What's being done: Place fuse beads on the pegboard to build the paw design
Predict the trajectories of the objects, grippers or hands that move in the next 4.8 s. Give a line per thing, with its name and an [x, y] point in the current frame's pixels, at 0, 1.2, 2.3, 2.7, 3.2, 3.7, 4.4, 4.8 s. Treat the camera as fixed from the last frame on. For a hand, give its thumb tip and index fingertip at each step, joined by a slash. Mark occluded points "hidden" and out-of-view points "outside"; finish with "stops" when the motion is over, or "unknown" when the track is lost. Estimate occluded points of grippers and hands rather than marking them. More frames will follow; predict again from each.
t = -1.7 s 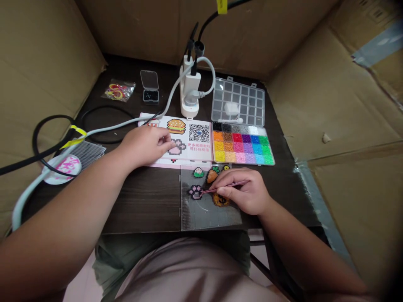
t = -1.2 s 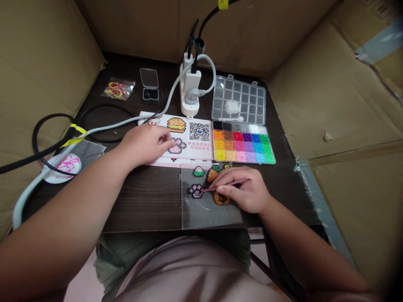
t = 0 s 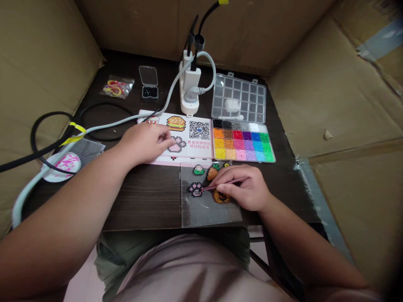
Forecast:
pink tweezers: [224, 184] [273, 156] [273, 157] [224, 182] [223, 183] [224, 183] [275, 158] [272, 159]
right hand: [214, 186]/[215, 189] [258, 149]/[259, 152] [254, 151]/[254, 155] [214, 184]/[215, 187] [212, 185]/[213, 188] [212, 186]/[212, 189] [261, 150]/[261, 153] [258, 152]/[258, 155]

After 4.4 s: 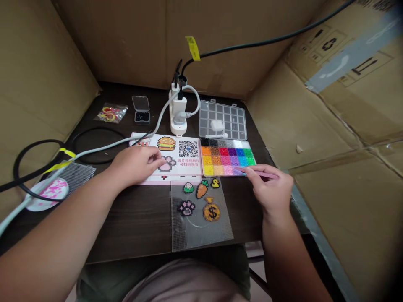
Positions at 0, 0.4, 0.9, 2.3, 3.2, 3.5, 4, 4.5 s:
pink tweezers: [257, 173] [255, 174] [259, 174] [207, 204] stops
right hand: [244, 166]/[245, 169] [242, 168]/[243, 170] [243, 166]/[245, 169] [195, 211]/[197, 216] stops

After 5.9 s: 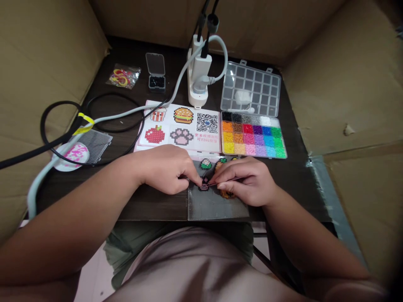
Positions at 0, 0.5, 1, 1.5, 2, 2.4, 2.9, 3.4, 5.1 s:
left hand: [182, 181]/[203, 191] [183, 180]/[203, 190] [182, 179]/[203, 188] [183, 180]/[202, 190] [182, 180]/[201, 190] [183, 180]/[203, 190] [183, 180]/[203, 190] [183, 179]/[202, 190] [192, 167]/[200, 176]

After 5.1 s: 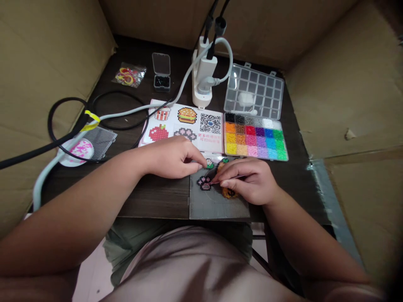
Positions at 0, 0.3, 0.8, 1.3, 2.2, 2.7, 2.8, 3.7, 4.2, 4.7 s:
pink tweezers: [231, 179] [231, 179] [231, 179] [230, 178] [231, 178] [231, 179] [231, 178] [232, 177] [233, 175] [351, 146]
left hand: [195, 166]/[202, 175] [196, 173]/[203, 184] [188, 180]/[205, 191] [185, 180]/[205, 190] [184, 179]/[204, 190] [184, 179]/[204, 189] [184, 179]/[204, 189] [184, 179]/[206, 190] [183, 178]/[205, 189] [187, 131]/[179, 138]
right hand: [217, 184]/[217, 186] [217, 185]/[217, 187] [216, 185]/[216, 186] [216, 184]/[216, 185] [217, 184]/[216, 185] [217, 184]/[216, 185] [216, 184]/[216, 185] [218, 182]/[217, 183] [224, 180]/[223, 181] [316, 134]/[319, 133]

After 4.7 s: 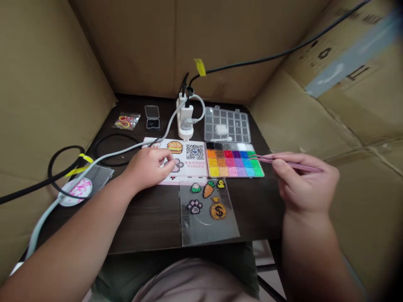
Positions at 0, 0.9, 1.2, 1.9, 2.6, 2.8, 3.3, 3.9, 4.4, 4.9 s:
pink tweezers: [290, 164] [258, 173] [263, 172] [259, 173] [262, 174] [261, 176] [220, 203] stops
left hand: [174, 161]/[169, 167] [175, 168]/[163, 175] stops
right hand: [267, 157]/[269, 156] [247, 168]/[248, 170] [250, 167]/[252, 169] [247, 168]/[249, 170] [248, 167]/[251, 169] [245, 172]/[247, 174] [209, 204]/[209, 208] [206, 207]/[207, 210] stops

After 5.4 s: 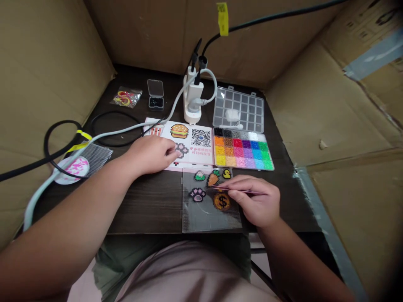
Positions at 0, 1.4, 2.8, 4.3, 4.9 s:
pink tweezers: [238, 190] [242, 189] [270, 167] [228, 196] [225, 198]
right hand: [228, 187]/[226, 190] [228, 185]/[225, 190] [258, 161]/[259, 164] [215, 196]/[215, 200] [211, 199]/[210, 203]

